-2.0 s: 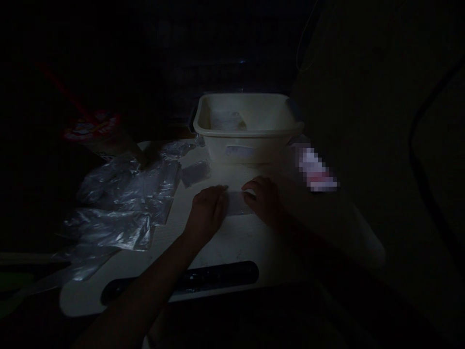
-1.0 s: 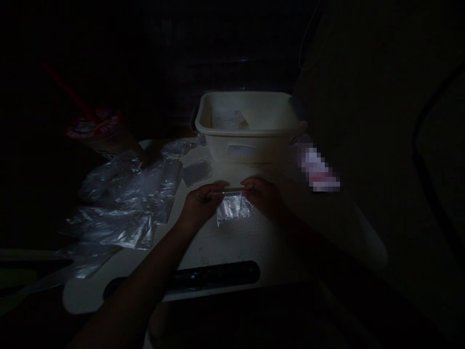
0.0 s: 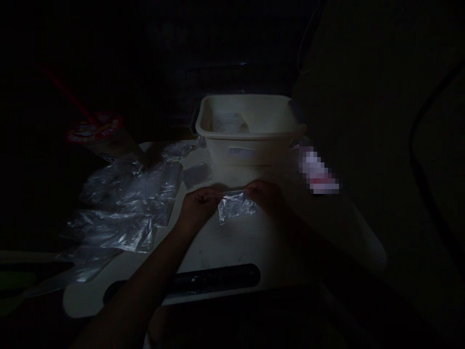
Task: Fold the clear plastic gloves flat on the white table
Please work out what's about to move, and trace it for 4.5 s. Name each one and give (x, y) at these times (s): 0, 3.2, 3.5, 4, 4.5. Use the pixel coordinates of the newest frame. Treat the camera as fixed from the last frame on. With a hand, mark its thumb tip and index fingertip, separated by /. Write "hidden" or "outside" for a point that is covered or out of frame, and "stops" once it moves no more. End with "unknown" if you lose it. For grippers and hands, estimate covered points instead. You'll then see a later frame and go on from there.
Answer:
folded clear plastic glove: (235, 206) (228, 123) stops
left hand: (223, 198)/(222, 196) (207, 194)/(205, 183) (209, 193)/(204, 182) (187, 185)/(189, 170) (91, 181)/(106, 180)
right hand: (245, 192)/(243, 194) (235, 89)/(232, 100) (219, 132)/(207, 130) (238, 178)/(226, 179) (237, 179)/(227, 179)

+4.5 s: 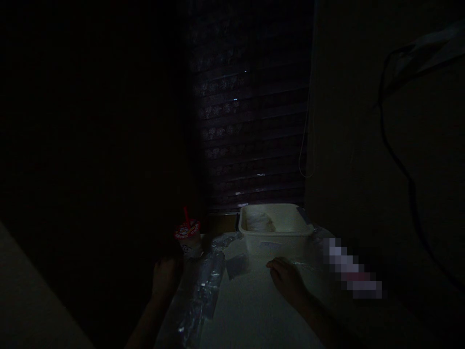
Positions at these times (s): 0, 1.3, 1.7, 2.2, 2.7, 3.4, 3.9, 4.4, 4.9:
clear plastic glove: hidden (272, 276) (269, 270) (271, 270) (269, 264) (268, 300) (266, 303) (268, 303) (268, 311)
left hand: (180, 263)/(184, 263) (268, 270)/(267, 265) (263, 268)/(262, 267) (251, 259)/(247, 267) (244, 256)/(244, 262) outside/(298, 338) outside outside outside
right hand: (274, 270)/(265, 269) (280, 274)/(273, 262) (289, 258)/(283, 250) (291, 257)/(293, 262) (295, 258)/(294, 254) (294, 309)/(279, 294) (295, 322)/(281, 291) (303, 300)/(293, 277) (303, 331)/(284, 300)

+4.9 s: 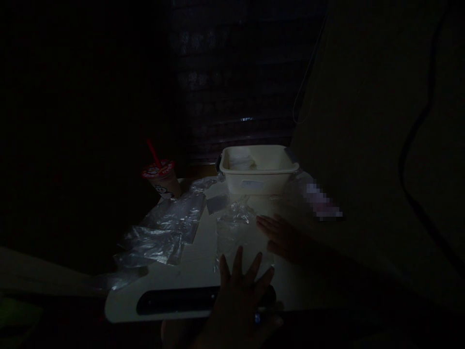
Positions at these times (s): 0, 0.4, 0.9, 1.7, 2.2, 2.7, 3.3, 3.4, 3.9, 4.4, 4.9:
clear plastic glove: (240, 236) (241, 232) (243, 234) (239, 239) (240, 239) (242, 241) (244, 244) stops
left hand: (280, 327)/(277, 272) (245, 247)/(249, 240) (236, 246)/(235, 227) (265, 301)/(256, 260) (267, 319)/(258, 270) (268, 323)/(257, 272) (270, 327)/(260, 277) (270, 327)/(260, 277) (278, 331)/(262, 278) (278, 324)/(264, 272) (277, 316)/(264, 271)
right hand: (268, 246)/(256, 227) (260, 245)/(250, 234) (262, 250)/(250, 238) (257, 250)/(245, 231) (258, 225)/(250, 209) (243, 224)/(234, 209) (234, 240)/(223, 223) (231, 232)/(222, 216) (225, 238)/(217, 220) (226, 261)/(213, 243) (219, 239)/(207, 228)

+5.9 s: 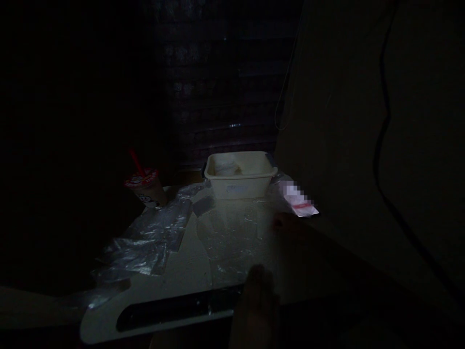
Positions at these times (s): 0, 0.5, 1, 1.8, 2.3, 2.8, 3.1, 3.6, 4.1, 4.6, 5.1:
left hand: (269, 303)/(273, 277) (265, 303)/(269, 277) (266, 295)/(262, 268) (264, 295)/(264, 266) (238, 285)/(250, 261) (241, 282)/(242, 257) (242, 282)/(242, 255) (256, 299)/(257, 265) (272, 306)/(274, 287) (265, 300)/(273, 291) (255, 299)/(259, 293)
right hand: (269, 224)/(267, 219) (267, 230)/(271, 232) (266, 230)/(263, 221) (265, 226)/(262, 220) (268, 265)/(270, 233) (267, 286)/(258, 253) (270, 282)/(263, 257) (292, 243)/(284, 231) (277, 232)/(278, 232) (255, 221)/(253, 217) (259, 237)/(260, 240)

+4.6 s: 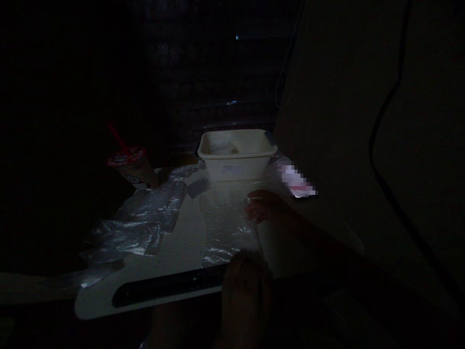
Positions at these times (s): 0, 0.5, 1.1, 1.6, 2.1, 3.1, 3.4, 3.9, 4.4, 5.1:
left hand: (260, 276)/(268, 267) (250, 275)/(254, 269) (248, 265)/(248, 260) (272, 285)/(264, 248) (277, 294)/(264, 249) (278, 291)/(266, 248) (216, 269)/(221, 245) (201, 274)/(205, 258) (220, 242)/(224, 223) (218, 237)/(222, 227)
right hand: (251, 202)/(249, 198) (255, 217)/(256, 221) (257, 217)/(257, 221) (242, 230)/(238, 203) (235, 211)/(235, 188) (261, 216)/(255, 203) (250, 204)/(245, 201) (206, 200)/(205, 201) (208, 197)/(201, 191) (236, 210)/(232, 212)

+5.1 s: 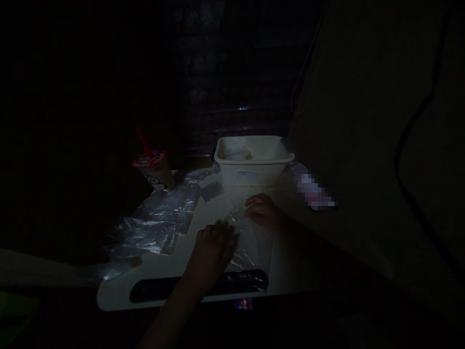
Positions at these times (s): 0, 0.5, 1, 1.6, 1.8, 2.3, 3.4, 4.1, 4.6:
left hand: (232, 242)/(235, 231) (228, 218)/(233, 212) (226, 221)/(227, 205) (229, 220)/(234, 206) (233, 230)/(238, 211) (237, 232)/(238, 213) (214, 239)/(223, 218) (209, 261)/(221, 242) (209, 273)/(222, 246)
right hand: (249, 215)/(245, 217) (255, 217)/(244, 219) (236, 219)/(228, 211) (244, 209)/(239, 198) (235, 231)/(234, 211) (246, 231)/(246, 212) (263, 303)/(250, 274) (260, 299)/(255, 290) (275, 264)/(269, 265)

